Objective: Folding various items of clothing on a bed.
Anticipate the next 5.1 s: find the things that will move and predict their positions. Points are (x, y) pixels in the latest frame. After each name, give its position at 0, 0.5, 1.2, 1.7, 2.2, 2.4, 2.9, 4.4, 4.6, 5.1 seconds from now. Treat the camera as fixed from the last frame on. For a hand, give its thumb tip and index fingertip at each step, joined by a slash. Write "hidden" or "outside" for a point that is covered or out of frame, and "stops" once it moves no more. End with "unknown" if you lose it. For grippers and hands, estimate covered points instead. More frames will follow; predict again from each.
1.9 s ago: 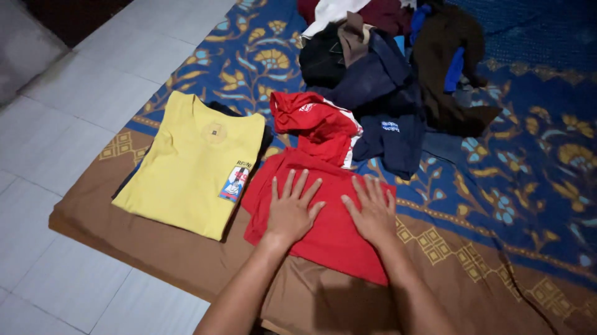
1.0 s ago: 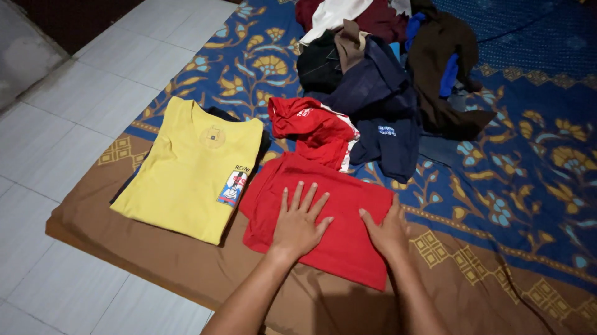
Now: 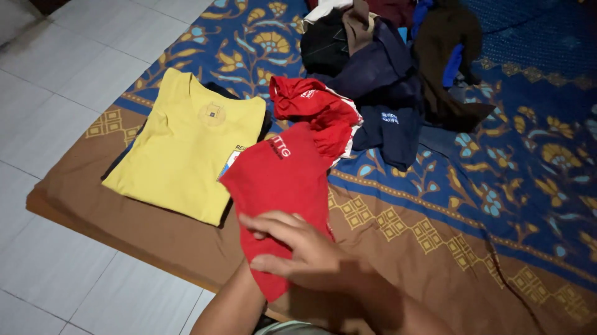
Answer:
red polo shirt: (283, 194) (276, 186) (212, 151) (230, 165) (219, 128) (211, 138) (200, 147) (178, 170) (192, 160) (191, 161)
left hand: (266, 179)/(282, 164) (213, 161)/(240, 148) (104, 146)/(159, 130) (161, 136)/(184, 134) (163, 119)/(158, 107) (169, 136)/(164, 126) (148, 147)/(143, 129) (221, 185)/(203, 151) (231, 176)/(212, 140) (234, 175)/(218, 140)
right hand: (260, 264)/(247, 221) (344, 190)/(307, 180) (255, 126)/(248, 124) (264, 143)/(253, 145) (256, 115)/(250, 122) (244, 145)/(241, 138) (225, 172)/(230, 151) (217, 165)/(188, 156) (251, 125)/(239, 108) (241, 151)/(239, 145)

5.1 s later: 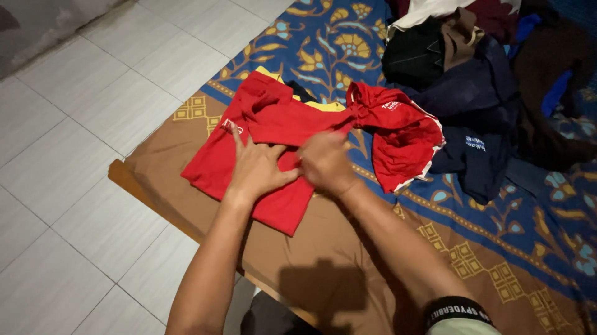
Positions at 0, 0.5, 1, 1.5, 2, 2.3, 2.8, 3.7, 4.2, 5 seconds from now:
red polo shirt: (261, 154) (263, 153) (267, 150) (265, 142) (271, 143) stops
navy blue short-sleeved shirt: (469, 88) (469, 88) (469, 88) (469, 88) (469, 88) (469, 88) (456, 99) (469, 159) (461, 156) (455, 160)
left hand: (304, 173)/(294, 138) (303, 176)/(290, 133) (302, 173)/(291, 137) (311, 161)/(301, 137) (421, 193)/(428, 165) (418, 191)/(425, 164) (419, 191)/(427, 162) (410, 184)/(414, 166) (408, 189)/(412, 173) (414, 202)/(422, 192)
right hand: (311, 151)/(312, 146) (302, 118)/(303, 94) (282, 132)/(279, 103) (388, 163)/(405, 135) (431, 175)/(448, 158) (455, 145)/(484, 134) (454, 121)/(465, 114) (427, 207)/(432, 202) (425, 209)/(431, 202) (424, 220)/(430, 211)

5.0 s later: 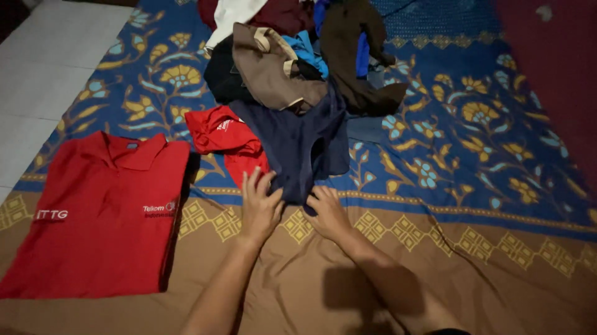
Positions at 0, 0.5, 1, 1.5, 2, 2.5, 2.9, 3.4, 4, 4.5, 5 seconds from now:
navy blue short-sleeved shirt: (297, 147) (309, 166) (298, 178) (304, 140) (351, 84) (419, 125) (474, 129) (320, 159) (308, 176) (314, 175) (311, 188)
left hand: (283, 198)/(283, 187) (285, 246)/(285, 237) (259, 246)/(263, 237) (188, 166)/(174, 156) (176, 38)/(187, 10) (302, 12)/outside (353, 19)/(359, 11) (230, 61)/(233, 56) (225, 218)/(197, 194) (267, 242)/(270, 234) (236, 278)/(231, 286)
right hand: (302, 209)/(304, 198) (335, 233)/(335, 229) (332, 154)/(329, 130) (455, 65)/(453, 63) outside unknown

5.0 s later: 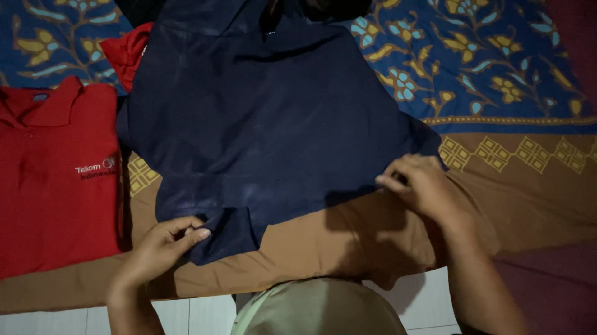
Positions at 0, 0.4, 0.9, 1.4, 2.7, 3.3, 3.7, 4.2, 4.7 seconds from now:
navy blue short-sleeved shirt: (271, 126) (271, 124) (272, 145) (264, 147) (275, 149) (283, 146) (284, 146) (257, 136) (262, 134)
left hand: (207, 233)/(205, 242) (183, 190)/(149, 176) (157, 220)/(137, 205) (290, 183)/(284, 151) (252, 135)/(245, 118) (155, 47)/(144, 48) (172, 64)/(155, 47) (298, 177)/(300, 145) (303, 172)/(303, 141)
right hand: (383, 183)/(389, 177) (416, 143)/(435, 137) (415, 162)/(423, 148) (368, 125)/(370, 124) (377, 84)/(382, 64) (395, 67)/(400, 60) (394, 80)/(413, 62) (401, 99)/(408, 104) (398, 69)/(401, 80)

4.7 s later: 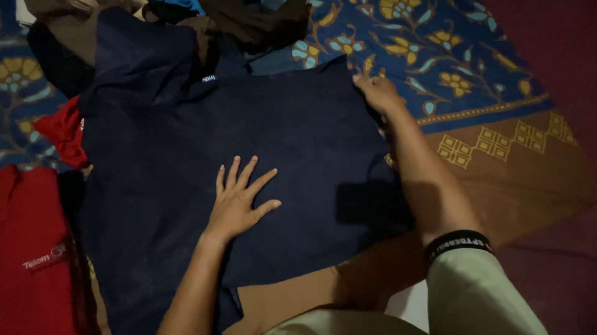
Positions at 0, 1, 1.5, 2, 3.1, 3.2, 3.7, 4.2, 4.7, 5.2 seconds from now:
navy blue short-sleeved shirt: (233, 172) (241, 173) (227, 161) (227, 163) (223, 160) (224, 160) (223, 156) (221, 160) (214, 167) (218, 169)
left hand: (281, 206)/(275, 173) (288, 200)/(281, 169) (301, 209)/(298, 178) (348, 221)/(347, 187) (330, 177)/(333, 170) (335, 179)/(339, 172) (342, 177)/(347, 164) (319, 182)/(318, 158) (328, 188)/(332, 169) (357, 199)/(361, 176)
right hand: (356, 79)/(361, 87) (341, 69)/(346, 66) (389, 121)/(397, 123) (380, 155)/(392, 149) (372, 140)/(377, 137) (372, 140)/(379, 135) (365, 115)/(380, 93) (367, 120)/(373, 97) (367, 146)/(364, 118) (369, 121)/(365, 104)

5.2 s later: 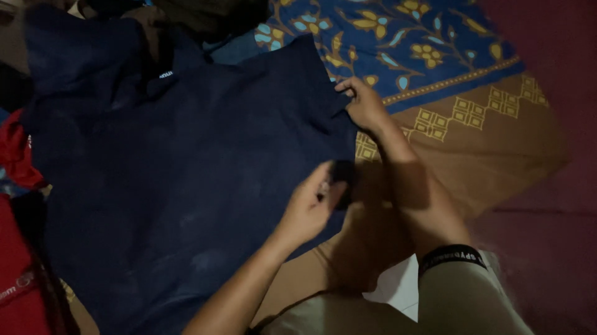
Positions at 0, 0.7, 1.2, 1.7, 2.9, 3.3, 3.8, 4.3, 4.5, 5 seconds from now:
navy blue short-sleeved shirt: (191, 172) (202, 173) (206, 169) (208, 169) (217, 193) (219, 188) (218, 186) (206, 171) (197, 156) (200, 153)
left hand: (337, 188)/(338, 164) (264, 231)/(260, 200) (280, 269)/(274, 250) (277, 264)/(275, 261) (202, 249)/(180, 219) (147, 287)/(145, 264) outside/(161, 314) (100, 269)/(106, 294) (35, 201)/(70, 193) (93, 244)/(69, 241)
right hand: (343, 106)/(338, 89) (378, 151)/(381, 149) (385, 171)/(396, 174) (392, 178)/(410, 182) (313, 193)/(318, 161) (365, 175)/(371, 150) (377, 229)/(373, 189) (386, 167)/(380, 153) (354, 120)/(358, 118) (360, 135)/(374, 111)

